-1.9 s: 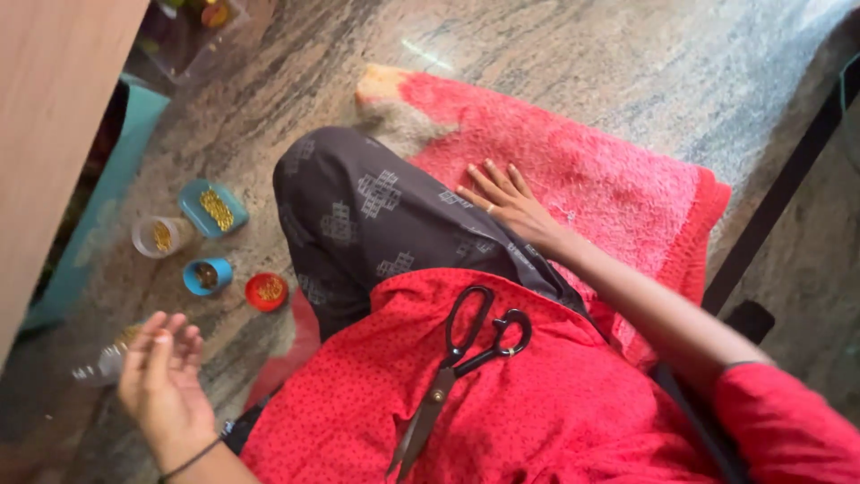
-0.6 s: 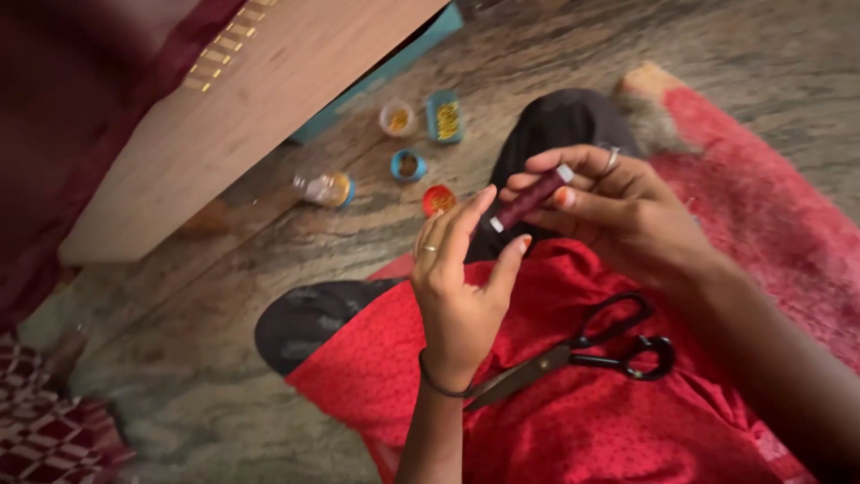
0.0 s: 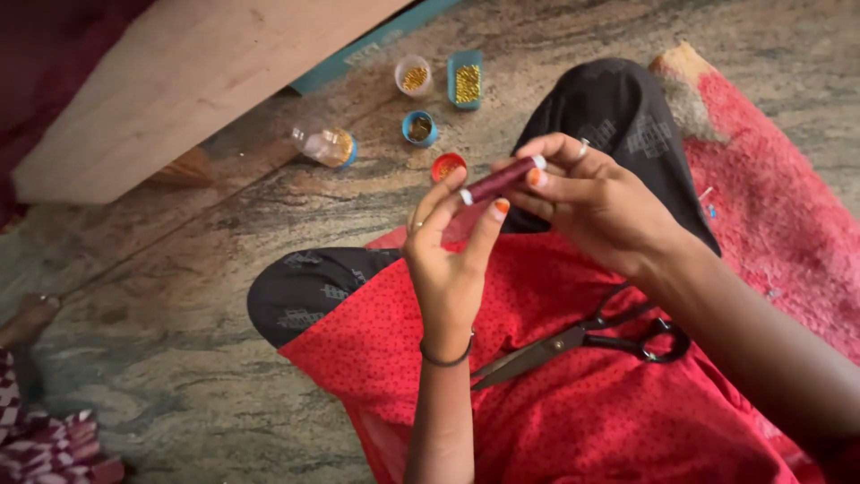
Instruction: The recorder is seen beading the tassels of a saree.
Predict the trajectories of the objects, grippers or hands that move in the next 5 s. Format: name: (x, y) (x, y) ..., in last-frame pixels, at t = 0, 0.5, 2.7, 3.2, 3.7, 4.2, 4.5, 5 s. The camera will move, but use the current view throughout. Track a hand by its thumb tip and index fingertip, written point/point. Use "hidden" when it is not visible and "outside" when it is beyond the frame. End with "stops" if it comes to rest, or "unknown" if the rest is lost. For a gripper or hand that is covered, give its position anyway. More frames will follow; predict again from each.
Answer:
maroon thread spool: (503, 179) (568, 136) hidden (610, 223) (614, 199) (600, 189) stops
left hand: (502, 207)/(482, 182) (378, 246)/(378, 237) unknown
right hand: (544, 173)/(532, 156) (587, 138)/(585, 125) (357, 188)/(350, 171) (601, 219)/(588, 211) (588, 172)/(584, 160) (417, 210)/(416, 211) (409, 222)/(395, 221) (377, 231)/(367, 235)

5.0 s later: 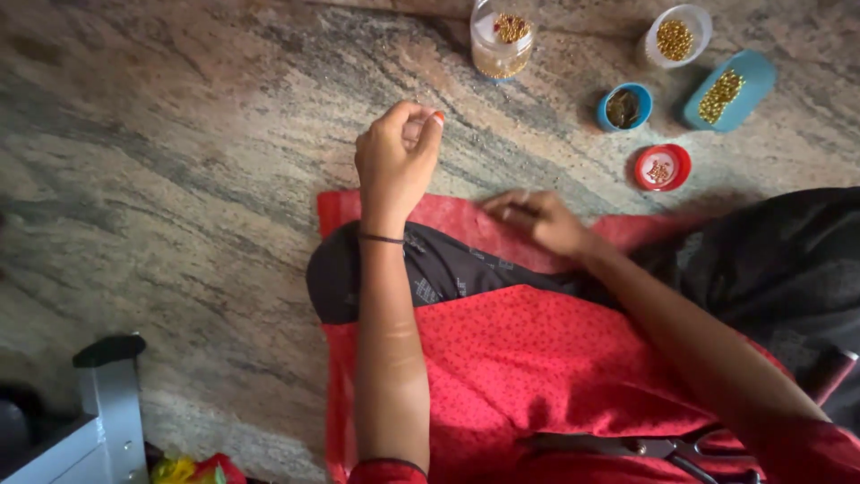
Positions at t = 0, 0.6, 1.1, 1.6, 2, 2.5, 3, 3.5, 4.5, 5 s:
left hand: (439, 110)/(430, 113) (353, 100)/(353, 87) (269, 162)/(272, 145) (300, 163)/(307, 143) (325, 144)/(336, 130) (343, 141)/(353, 129) (359, 132)/(369, 121) (353, 133)/(361, 120) (358, 120)/(366, 109) (358, 122)/(367, 109)
right hand: (504, 210)/(487, 205) (461, 183)/(445, 167) (388, 230)/(361, 201) (306, 122)/(324, 56) (356, 55)/outside (409, 116)/(457, 53) (454, 169)/(479, 114) (463, 248)/(438, 215) (521, 205)/(572, 150) (551, 204)/(614, 168)

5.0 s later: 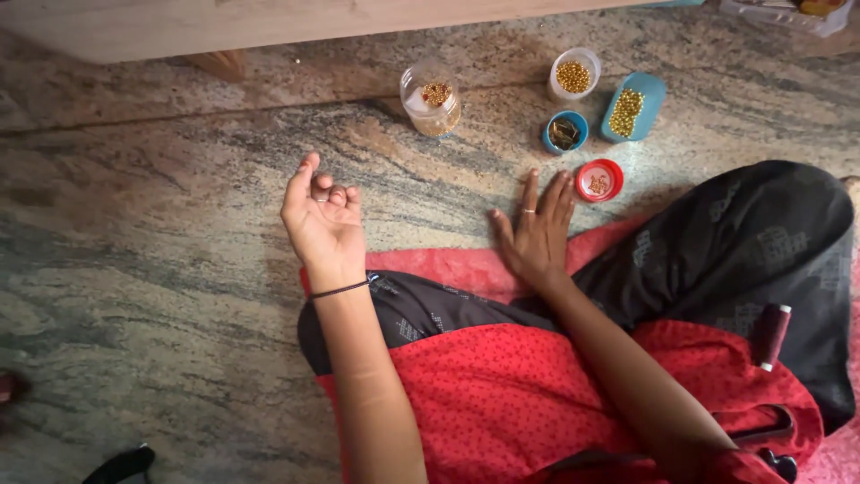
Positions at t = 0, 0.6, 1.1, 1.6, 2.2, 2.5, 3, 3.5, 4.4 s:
right hand: (494, 213)/(537, 170) (484, 217)/(517, 170) (474, 212)/(513, 161) (511, 197)/(510, 148) (487, 180)/(503, 140) (506, 69)/(507, 55) (541, 19)/outside (540, 27)/(534, 10) (532, 35)/(523, 21)

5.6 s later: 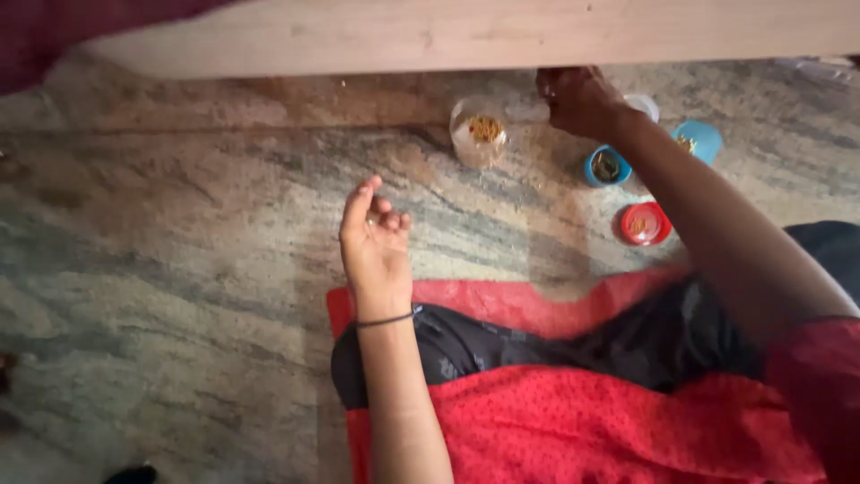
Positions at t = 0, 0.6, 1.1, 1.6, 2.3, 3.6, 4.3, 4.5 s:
clear plastic bead jar with blue base: (478, 133) (478, 133) (478, 133) (478, 133) (478, 133) (464, 115) (451, 109) (451, 109)
left hand: (362, 188)/(369, 181) (356, 187)/(363, 180) (357, 188)/(365, 180) (357, 191)/(364, 182) (341, 163)/(348, 148) (485, 134)/(454, 78) (419, 88)/(388, 73) (409, 96)/(388, 86)
right hand: (557, 102)/(545, 89) (550, 137)/(534, 122) (558, 114)/(554, 108) (548, 129)/(541, 111) (524, 138)/(503, 96) (531, 128)/(528, 96) (518, 117)/(510, 102) (518, 123)/(510, 113)

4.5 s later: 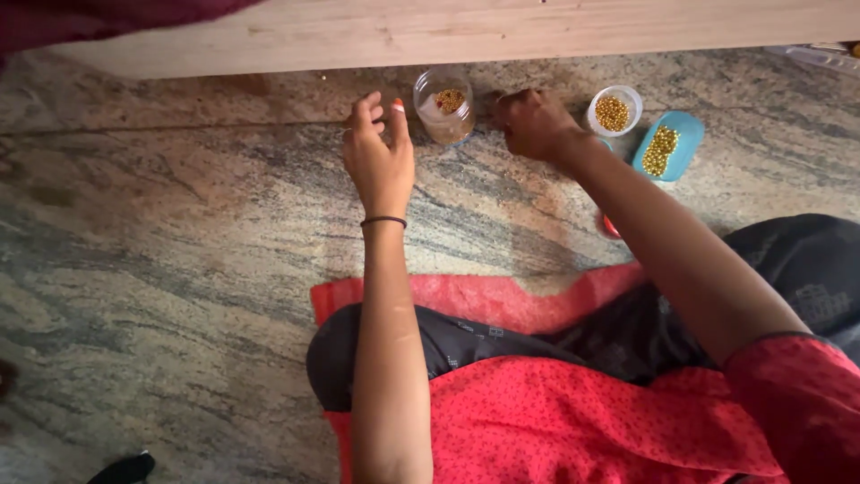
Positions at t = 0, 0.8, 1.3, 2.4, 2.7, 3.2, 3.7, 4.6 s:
left hand: (398, 104)/(378, 94) (459, 183)/(463, 180) (463, 189)/(469, 190) (434, 193)/(438, 189) (448, 216)/(442, 210) (471, 212)/(474, 201) (451, 194)/(453, 188) (440, 174)/(440, 164)
right hand: (511, 129)/(504, 118) (632, 217)/(630, 212) (588, 245)/(572, 230) (501, 216)/(503, 186) (496, 221)/(491, 191) (472, 254)/(485, 210) (463, 261)/(481, 210) (559, 177)/(522, 181)

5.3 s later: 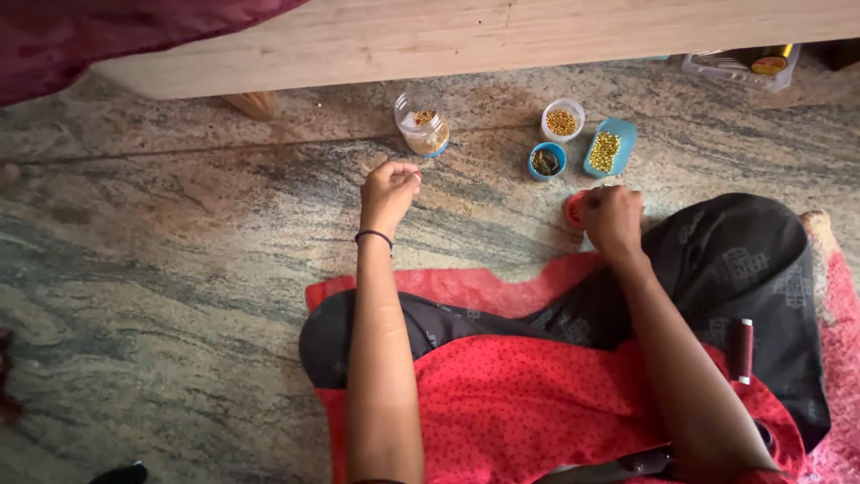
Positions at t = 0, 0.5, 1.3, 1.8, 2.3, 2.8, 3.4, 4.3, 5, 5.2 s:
left hand: (417, 175)/(416, 172) (417, 176)/(415, 170) (429, 214)/(432, 210) (424, 214)/(428, 214) (439, 215)/(437, 214) (443, 210)/(437, 207) (468, 223)/(459, 216) (423, 201)/(421, 190) (422, 203)/(422, 191) (414, 204)/(408, 195)
right hand: (588, 205)/(581, 199) (535, 248)/(532, 242) (547, 233)/(547, 227) (532, 224)/(526, 214) (448, 256)/(451, 210) (489, 199)/(481, 189) (550, 213)/(549, 213) (456, 251)/(483, 202) (430, 212)/(444, 170) (439, 223)/(429, 193)

